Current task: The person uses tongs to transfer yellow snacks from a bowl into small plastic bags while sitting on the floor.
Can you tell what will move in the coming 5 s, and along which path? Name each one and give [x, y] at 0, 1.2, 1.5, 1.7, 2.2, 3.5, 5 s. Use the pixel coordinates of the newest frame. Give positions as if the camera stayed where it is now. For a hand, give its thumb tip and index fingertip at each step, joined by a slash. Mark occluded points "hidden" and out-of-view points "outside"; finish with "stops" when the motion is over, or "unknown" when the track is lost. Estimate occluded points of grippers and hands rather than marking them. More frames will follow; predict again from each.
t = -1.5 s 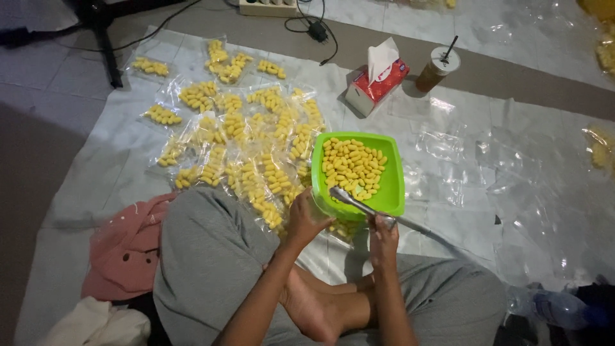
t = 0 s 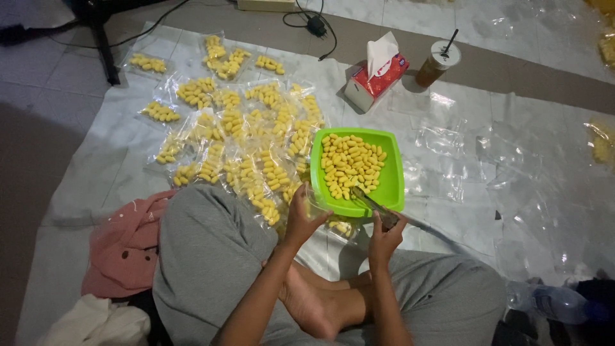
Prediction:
metal tongs: [375, 207] [367, 206] [360, 204] [360, 200] [368, 200] [373, 207] [373, 205]
right hand: [378, 212]/[390, 212] [366, 214]/[379, 208] [354, 210]/[374, 201] [357, 202]/[372, 197] [367, 205]/[386, 203] [379, 213]/[398, 213] [377, 214]/[396, 211]

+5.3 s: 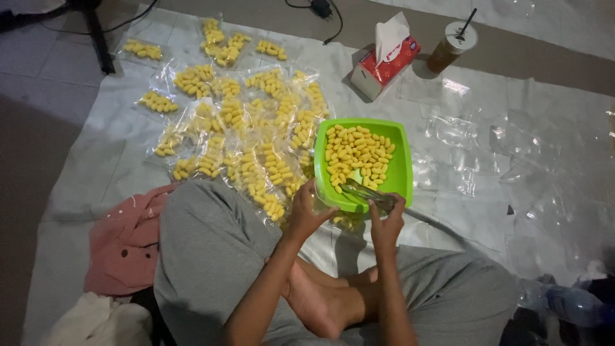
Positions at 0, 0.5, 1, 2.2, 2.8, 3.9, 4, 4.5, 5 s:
metal tongs: [369, 194] [383, 201] [378, 199] [369, 202] [372, 205] [369, 201] stops
right hand: [371, 199]/[390, 194] [388, 207]/[408, 205] [381, 207]/[399, 202] [372, 211]/[391, 204] [384, 216]/[402, 210] [376, 208]/[393, 207] [381, 210]/[396, 210] [380, 211]/[395, 207] [368, 205]/[388, 203]

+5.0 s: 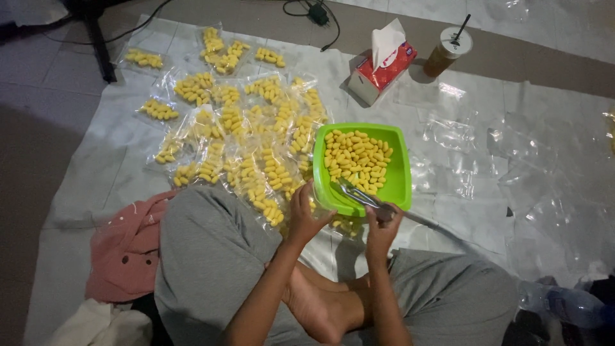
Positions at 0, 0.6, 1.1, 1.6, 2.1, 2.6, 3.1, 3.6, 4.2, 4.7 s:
right hand: [366, 206]/[385, 203] [380, 210]/[391, 209] [383, 211]/[398, 210] [363, 205]/[379, 201] [378, 210]/[390, 209] [380, 211]/[391, 209] [371, 208]/[388, 208] [382, 212]/[397, 213] [363, 213]/[378, 209] [363, 212]/[376, 205]

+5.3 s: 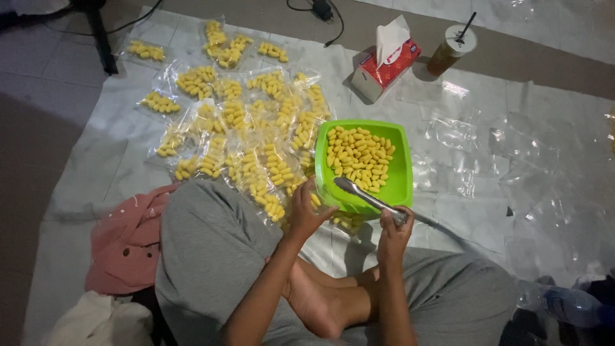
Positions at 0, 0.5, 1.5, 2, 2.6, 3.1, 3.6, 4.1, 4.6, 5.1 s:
small clear plastic bag: [318, 199] [314, 197] [332, 219] [334, 213] [344, 218] [348, 221] [334, 213] [322, 199] [314, 200] [316, 203]
left hand: [338, 209]/[314, 177] [332, 206]/[307, 174] [333, 205]/[335, 200] [352, 233]/[341, 188] [348, 235]/[346, 212] [355, 237]/[352, 222] [339, 211]/[338, 203] [336, 203]/[323, 180] [309, 197]/[318, 186] [312, 189]/[312, 186]
right hand: [385, 211]/[397, 209] [386, 210]/[399, 208] [345, 209]/[344, 211] [345, 207]/[343, 202] [353, 208]/[356, 208] [363, 206]/[356, 210] [376, 206]/[400, 196] [374, 204]/[394, 200] [381, 203]/[393, 205] [393, 205]/[396, 210]

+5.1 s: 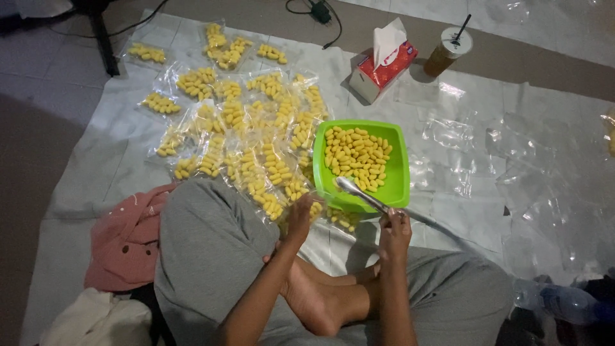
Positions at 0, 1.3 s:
left hand: [311, 192]/[312, 190] [297, 199]/[303, 193]
right hand: [392, 209]/[395, 214] [374, 207]/[386, 203]

